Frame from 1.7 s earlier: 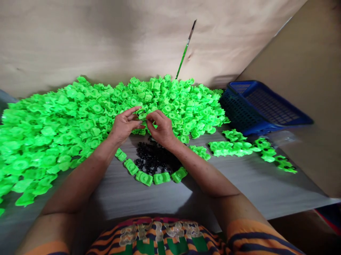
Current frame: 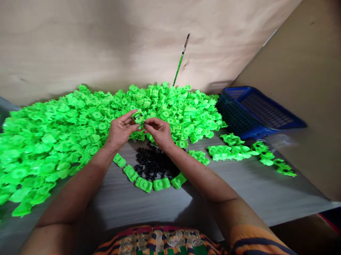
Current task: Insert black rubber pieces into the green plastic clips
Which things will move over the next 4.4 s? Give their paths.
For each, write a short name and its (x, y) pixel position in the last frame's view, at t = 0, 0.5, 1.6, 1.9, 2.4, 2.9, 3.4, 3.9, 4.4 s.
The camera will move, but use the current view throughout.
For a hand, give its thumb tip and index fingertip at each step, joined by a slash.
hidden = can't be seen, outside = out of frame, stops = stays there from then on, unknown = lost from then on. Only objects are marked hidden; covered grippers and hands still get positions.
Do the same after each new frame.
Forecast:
right hand: (142, 125)/(144, 124) (142, 123)/(144, 123) (144, 122)/(147, 128) (144, 123)/(147, 129) (144, 124)/(148, 130) (142, 123)/(145, 125) (141, 123)/(145, 125) (140, 124)/(145, 126) (141, 125)/(145, 127)

